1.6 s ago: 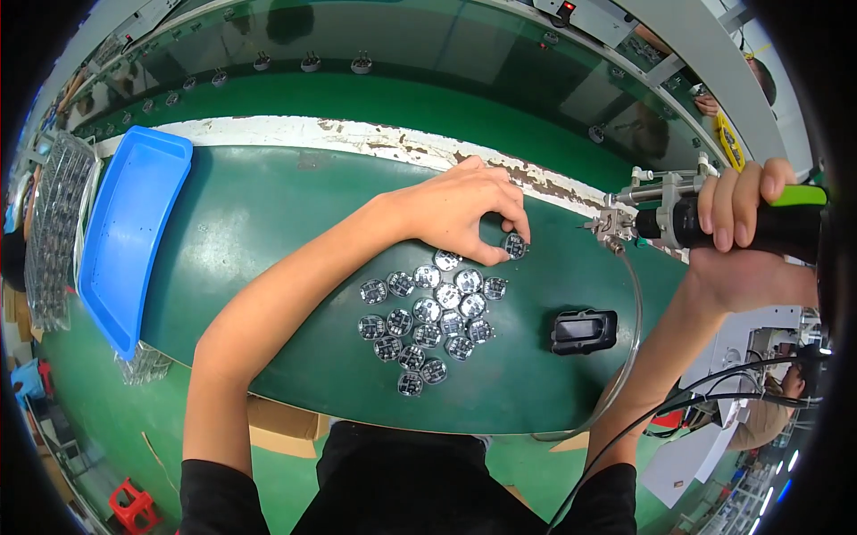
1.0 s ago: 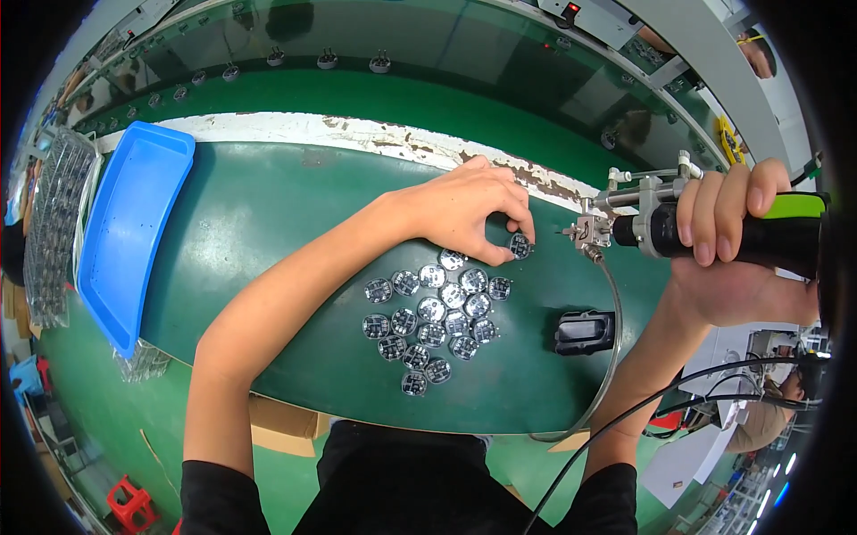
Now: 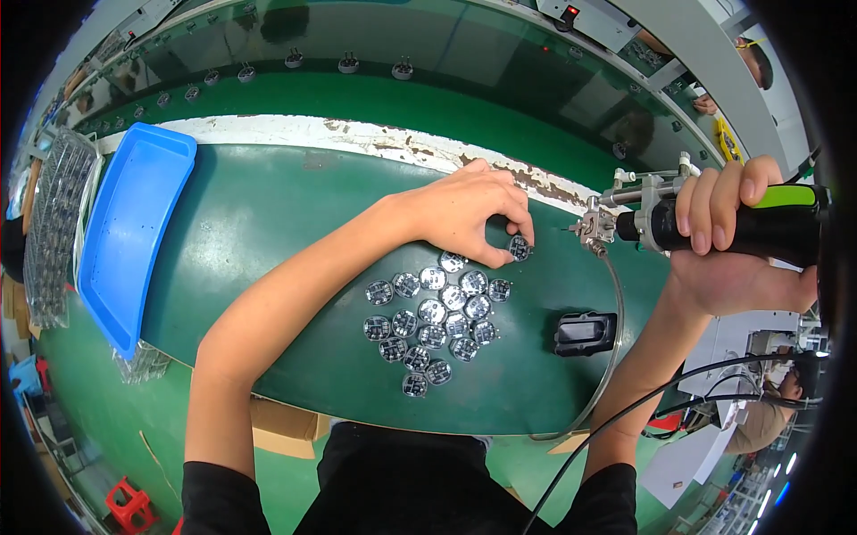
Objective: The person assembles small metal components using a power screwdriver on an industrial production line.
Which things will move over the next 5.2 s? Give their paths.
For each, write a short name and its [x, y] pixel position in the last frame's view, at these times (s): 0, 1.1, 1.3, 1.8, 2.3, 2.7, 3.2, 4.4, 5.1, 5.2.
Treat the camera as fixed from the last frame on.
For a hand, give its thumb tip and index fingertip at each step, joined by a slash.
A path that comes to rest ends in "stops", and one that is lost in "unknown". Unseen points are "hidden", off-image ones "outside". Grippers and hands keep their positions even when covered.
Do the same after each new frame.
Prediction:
black and green power screwdriver: [726, 223] [670, 175] [642, 137] [610, 113] [614, 113] [610, 111] [617, 118] [692, 208] [749, 248] [752, 233]
right hand: [815, 291]/[764, 209] [714, 244]/[692, 197] [681, 323]/[671, 307] [782, 371]/[775, 370] [757, 341]/[766, 346] [769, 333]/[770, 343] [765, 335]/[763, 356] [626, 343]/[622, 301] [782, 204]/[716, 193] [789, 193]/[725, 187]

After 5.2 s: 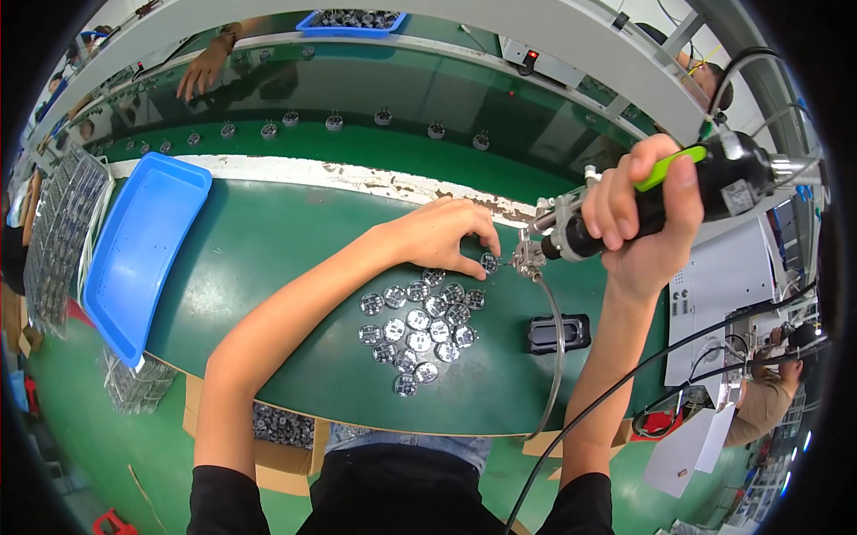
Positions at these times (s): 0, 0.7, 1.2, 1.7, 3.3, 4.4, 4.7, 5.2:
black and green power screwdriver: [664, 197] [656, 202] [643, 204] [629, 205] [641, 207] [591, 200] [590, 192] [569, 159]
left hand: [478, 278]/[492, 251] [471, 280]/[482, 261] [471, 281]/[480, 261] [476, 281]/[486, 261] [473, 281]/[483, 262] [474, 281]/[473, 260] stops
right hand: [689, 154]/[634, 169] [721, 158]/[671, 173] [720, 160]/[660, 166] [705, 159]/[651, 176] [722, 169]/[665, 165] [655, 137]/[593, 158] [699, 182]/[587, 146] [692, 142]/[555, 118]

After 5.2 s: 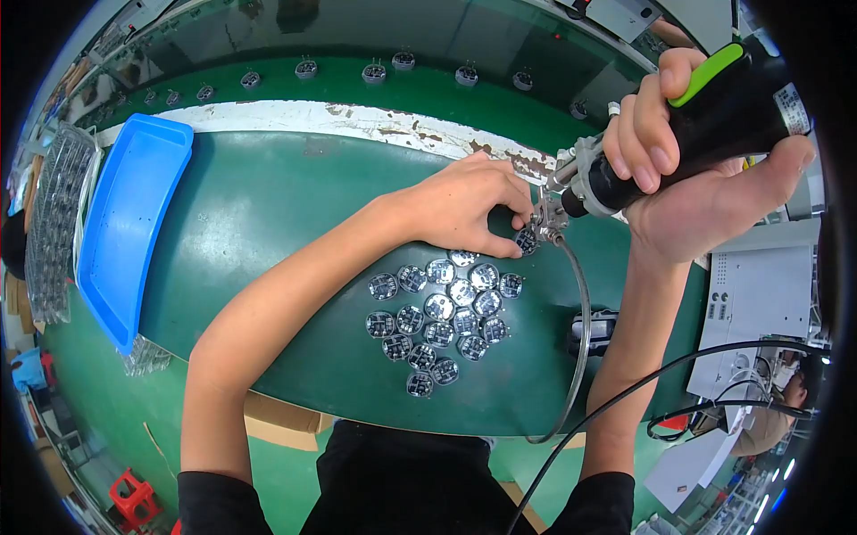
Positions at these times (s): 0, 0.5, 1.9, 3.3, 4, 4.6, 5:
black and green power screwdriver: [676, 140] [765, 274] [652, 79] [806, 232] [737, 217] [704, 205] [705, 186]
small round metal component: [526, 241] [523, 241] hidden [465, 273] stops
small round metal component: hidden hidden hidden [447, 90] [529, 255] stops
left hand: [510, 256]/[505, 227] [511, 258]/[510, 223] [484, 252]/[495, 212] [458, 102]/[434, 87] [511, 271]/[515, 242] stops

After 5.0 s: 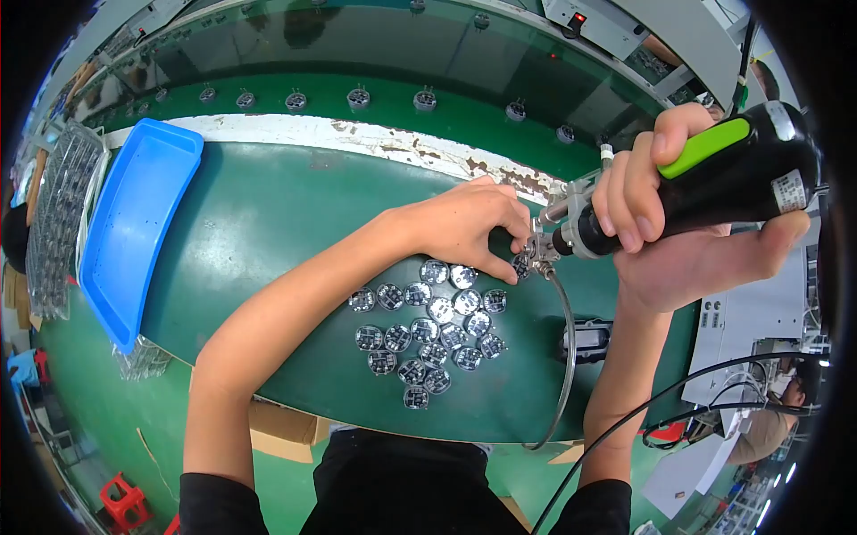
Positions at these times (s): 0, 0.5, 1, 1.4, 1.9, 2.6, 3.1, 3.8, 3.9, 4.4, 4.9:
black and green power screwdriver: [683, 190] [689, 187] [718, 227] [698, 222] [690, 213] [746, 251] [768, 241] [716, 204] [701, 192] [680, 183] [689, 199]
small round metal component: [524, 265] [520, 264] [512, 256] [509, 255] [509, 256] [508, 269] [472, 271] stops
small round metal component: hidden hidden hidden hidden hidden [433, 111] [435, 109] [527, 251] stops
left hand: [505, 282]/[512, 255] [503, 281]/[510, 248] [505, 277]/[500, 242] [506, 278]/[499, 242] [507, 281]/[497, 243] [491, 279]/[489, 245] [436, 123]/[420, 100] [507, 269]/[516, 241] [506, 272]/[513, 241] [509, 274]/[509, 235] [501, 266]/[498, 237]

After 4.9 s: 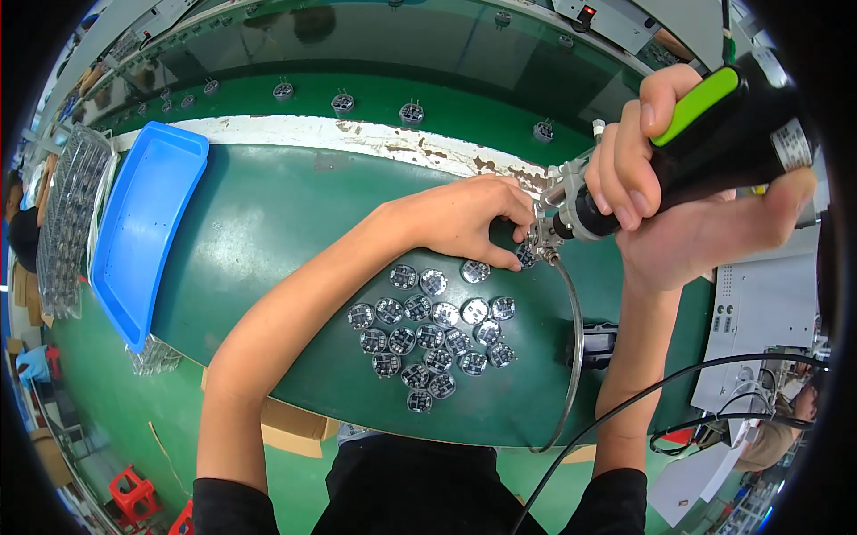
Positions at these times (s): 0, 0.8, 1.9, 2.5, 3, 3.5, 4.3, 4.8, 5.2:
black and green power screwdriver: [699, 210] [709, 230] hidden [766, 217] [765, 226] [715, 215] [676, 179] [728, 243] [710, 231]
small round metal component: [526, 255] [517, 248] [521, 251] [473, 289] stops
small round metal component: [343, 103] [343, 103] [343, 103] [461, 156] [535, 200] [531, 261] [525, 259] [520, 255] [519, 251]
left hand: [510, 269]/[507, 239] [505, 263]/[507, 232] [510, 265]/[504, 233] [473, 164]/[453, 147] [518, 207]/[523, 182] [507, 273]/[515, 247] [507, 272]/[516, 243] stops

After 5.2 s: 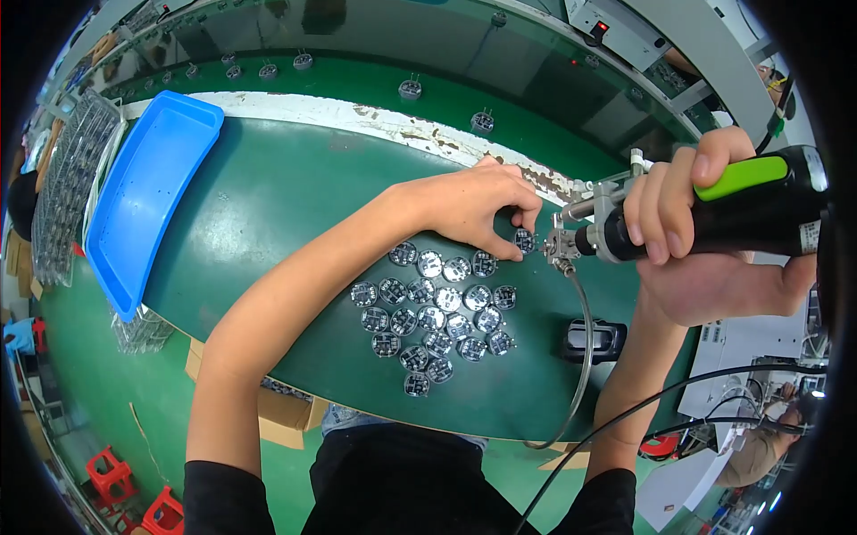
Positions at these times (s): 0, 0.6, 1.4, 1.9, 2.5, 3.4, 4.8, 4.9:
black and green power screwdriver: [707, 217] [689, 207] [753, 298] [745, 210] [745, 240] [699, 203] [730, 254] [703, 236]
small round metal component: [525, 241] [524, 241] [486, 252] [464, 257] stops
small round metal component: [410, 90] [410, 90] [410, 90] [461, 101] [546, 254] [528, 252] [515, 244] [512, 243]
left hand: [511, 261]/[519, 233] [511, 259]/[518, 233] [470, 262]/[491, 238] [458, 113]/[441, 98] [505, 256]/[519, 236] [505, 272]/[510, 239] [499, 262]/[502, 232] [495, 259]/[500, 230]
right hand: [812, 349]/[719, 181] [800, 304]/[686, 160] unknown

